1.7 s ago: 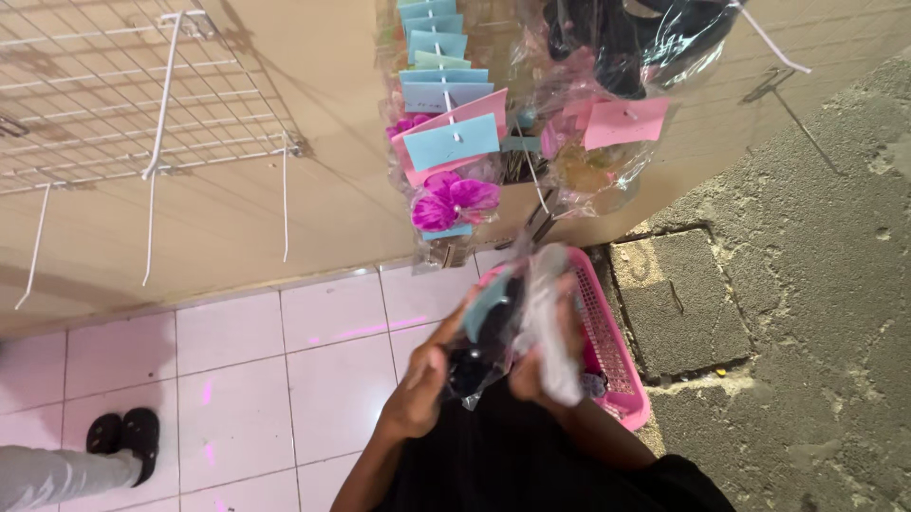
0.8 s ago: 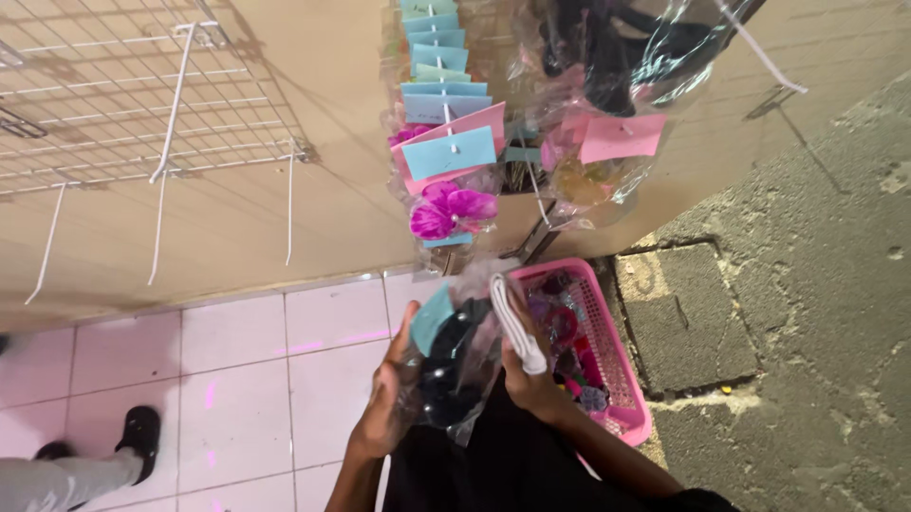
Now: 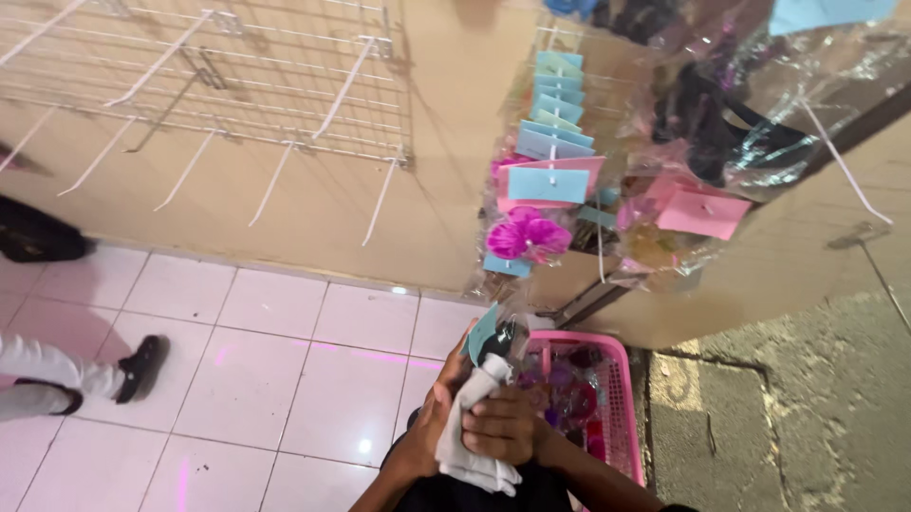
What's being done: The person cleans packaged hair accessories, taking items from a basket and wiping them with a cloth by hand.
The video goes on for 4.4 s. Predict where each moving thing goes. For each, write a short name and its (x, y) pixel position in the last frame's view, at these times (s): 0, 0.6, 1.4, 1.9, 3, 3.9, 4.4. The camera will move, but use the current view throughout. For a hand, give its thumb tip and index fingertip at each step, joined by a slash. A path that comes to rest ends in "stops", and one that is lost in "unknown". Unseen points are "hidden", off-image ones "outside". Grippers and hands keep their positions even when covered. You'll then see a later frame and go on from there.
bagged black headband with blue tag: (494, 346) (449, 325) (430, 332) (430, 297) (433, 286) (455, 254) (443, 263)
white cloth: (470, 427) (443, 390) (469, 369) (438, 363) (519, 308) (493, 354) (555, 315)
left hand: (439, 383)/(464, 333) (466, 437)/(466, 358) (374, 330)/(442, 283) (359, 357)/(424, 294) (297, 232)/(377, 195) (327, 185)/(387, 144) (319, 196)/(376, 152)
right hand: (470, 418)/(470, 414) (437, 412)/(445, 380) (459, 404)/(473, 372) (430, 382)/(443, 343) (492, 337)/(503, 298) (489, 373)/(488, 340) (523, 327)/(533, 292)

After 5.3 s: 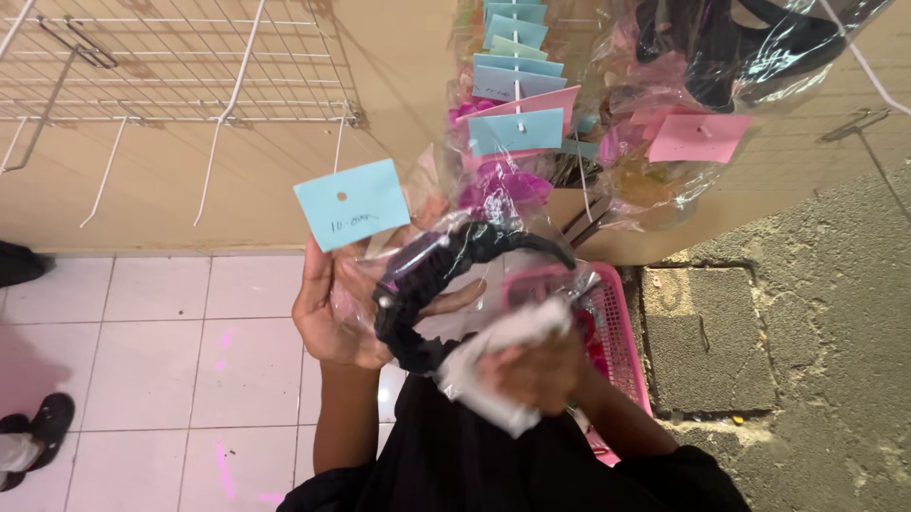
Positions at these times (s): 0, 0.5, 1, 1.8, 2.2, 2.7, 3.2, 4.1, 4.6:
bagged black headband with blue tag: (458, 287) (473, 291) (491, 342) (480, 360) (476, 313) (534, 333) (513, 345) (516, 358) (523, 418)
white cloth: (498, 358) (579, 274) (553, 308) (506, 312) (496, 386) (613, 340) (758, 385) (616, 328) (612, 353)
left hand: (309, 236)/(376, 182) (355, 262)/(434, 236) (435, 346)/(501, 288) (451, 324)/(501, 281) (397, 315)/(455, 242) (463, 313)/(397, 224) (442, 310)/(486, 308) (480, 314)/(517, 310) (490, 389)/(536, 340)
right hand: (516, 357)/(509, 328) (570, 272)/(581, 230) (555, 323)/(555, 287) (500, 334)/(515, 303) (486, 383)/(491, 335) (561, 373)/(578, 307) (670, 327)/(663, 290) (631, 313)/(625, 291) (632, 330)/(615, 299)

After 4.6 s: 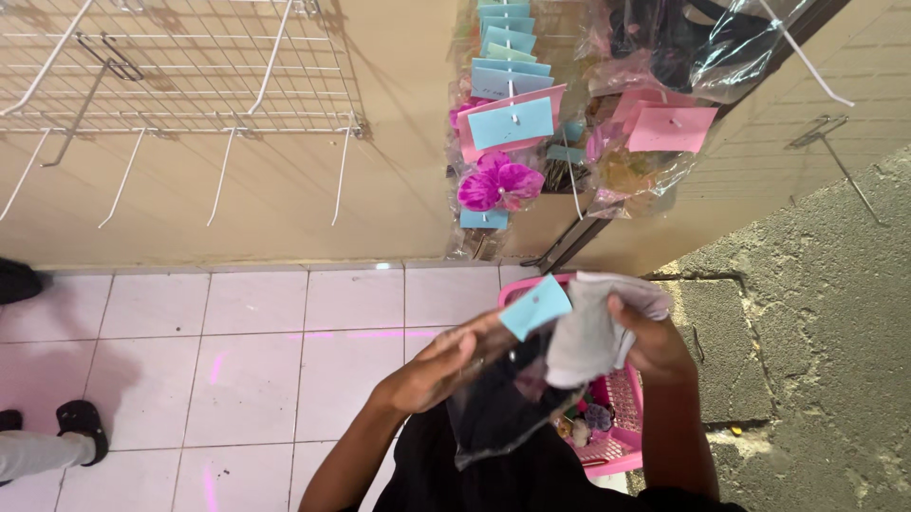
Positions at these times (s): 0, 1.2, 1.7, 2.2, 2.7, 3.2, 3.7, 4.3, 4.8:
bagged black headband with blue tag: (512, 387) (549, 299) (581, 298) (538, 321) (525, 254) (503, 255) (491, 240) (478, 276) (507, 243)
white cloth: (598, 327) (601, 315) (531, 369) (578, 305) (501, 337) (525, 328) (536, 302) (503, 345) (494, 363)
left hand: (478, 346)/(522, 308) (563, 405)/(577, 318) (526, 305)/(575, 237) (469, 271)/(528, 215) (410, 230)/(454, 174) (378, 184)/(425, 131) (354, 174)/(387, 110) (423, 314)/(426, 245) (459, 408)/(462, 254)
right hand: (615, 303)/(598, 277) (527, 378)/(544, 341) (547, 372)/(561, 345) (551, 325)/(563, 286) (520, 348)/(517, 311) (536, 353)/(533, 316) (525, 324)/(530, 282) (493, 370)/(492, 327) (491, 374)/(484, 341)

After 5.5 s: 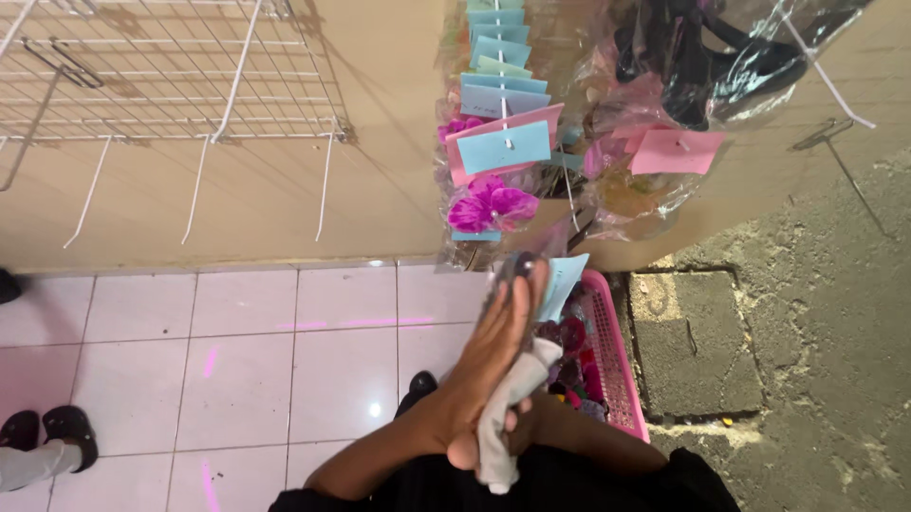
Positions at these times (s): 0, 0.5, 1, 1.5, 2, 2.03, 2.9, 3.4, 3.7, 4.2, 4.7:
bagged black headband with blue tag: (534, 292) (533, 283) (505, 343) (462, 360) (474, 374) (474, 383) (474, 391) (467, 332) (439, 333) (443, 284) (400, 287)
white cloth: (510, 408) (547, 349) (629, 359) (534, 342) (522, 336) (516, 327) (517, 348) (467, 346) (511, 311) (529, 354) (518, 342)
left hand: (459, 458)/(510, 288) (535, 362)/(540, 273) (436, 305)/(483, 255) (385, 315)/(497, 279) (406, 314)/(508, 296) (409, 314)/(508, 298) (474, 339)/(513, 343) (401, 314)/(461, 288) (436, 306)/(457, 270) (424, 256)/(445, 227) (347, 266)/(455, 211)
right hand: (488, 424)/(488, 386) (533, 321)/(526, 296) (647, 298)/(627, 272) (560, 305)/(529, 295) (530, 354)/(528, 298) (518, 351)/(516, 295) (514, 356)/(517, 301) (477, 387)/(460, 336) (489, 365)/(474, 319) (509, 374)/(519, 353) (517, 394)/(504, 344)

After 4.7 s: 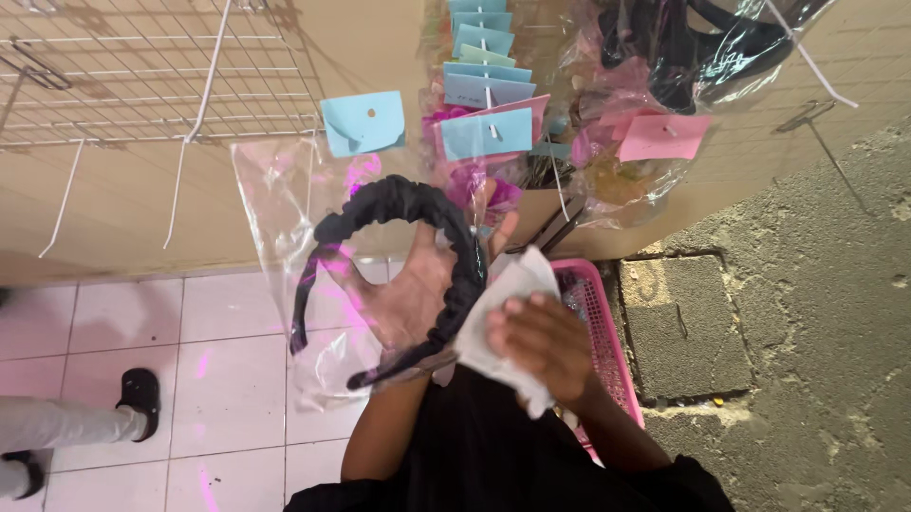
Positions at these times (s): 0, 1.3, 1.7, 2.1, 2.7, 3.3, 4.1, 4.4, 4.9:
bagged black headband with blue tag: (387, 277) (431, 284) (445, 275) (451, 265) (459, 247) (499, 261) (485, 287) (511, 315) (583, 339)
white cloth: (508, 327) (534, 320) (530, 306) (517, 316) (499, 378) (539, 374) (597, 351) (613, 366) (677, 380)
left hand: (331, 258)/(439, 198) (381, 246)/(477, 221) (399, 247)/(487, 220) (418, 243)/(498, 207) (425, 228)/(490, 177) (464, 284)/(433, 149) (445, 305)/(453, 269) (497, 351)/(497, 302) (504, 371)/(504, 352)
right hand: (509, 379)/(494, 330) (518, 369)/(519, 325) (513, 353)/(519, 304) (515, 371)/(515, 327) (514, 449)/(497, 389) (498, 437)/(505, 423) (576, 341)/(599, 345) (594, 344)/(611, 329) (660, 373)/(664, 344)

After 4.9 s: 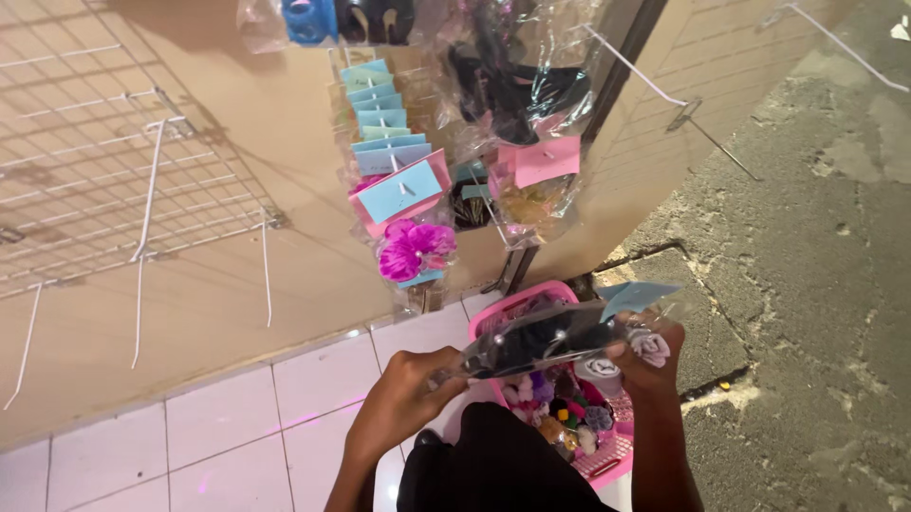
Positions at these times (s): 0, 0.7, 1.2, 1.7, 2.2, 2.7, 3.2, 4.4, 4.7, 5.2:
bagged black headband with blue tag: (548, 338) (708, 234) (667, 209) (631, 208) (583, 143) (604, 129) (604, 129) hidden hidden hidden
white cloth: (633, 350) (797, 261) (773, 189) (734, 192) (672, 142) (682, 171) (615, 392) (563, 497) (565, 447) (527, 432)
left hand: (470, 383)/(468, 366) (668, 380)/(658, 284) (817, 237)/(783, 147) (770, 264)/(734, 177) (717, 216)/(648, 160) (710, 208)/(642, 155) (632, 393)/(633, 351) (537, 436)/(532, 427) (522, 425)/(520, 417) (544, 367)/(530, 353)
right hand: (616, 347)/(615, 321) (792, 236)/(782, 227) (755, 175)/(749, 170) (712, 174)/(704, 166) (653, 123)/(661, 117) (700, 135)/(695, 141) (590, 377)/(596, 354) (560, 472)/(565, 466) (558, 430)/(567, 425) (529, 421)/(533, 415)

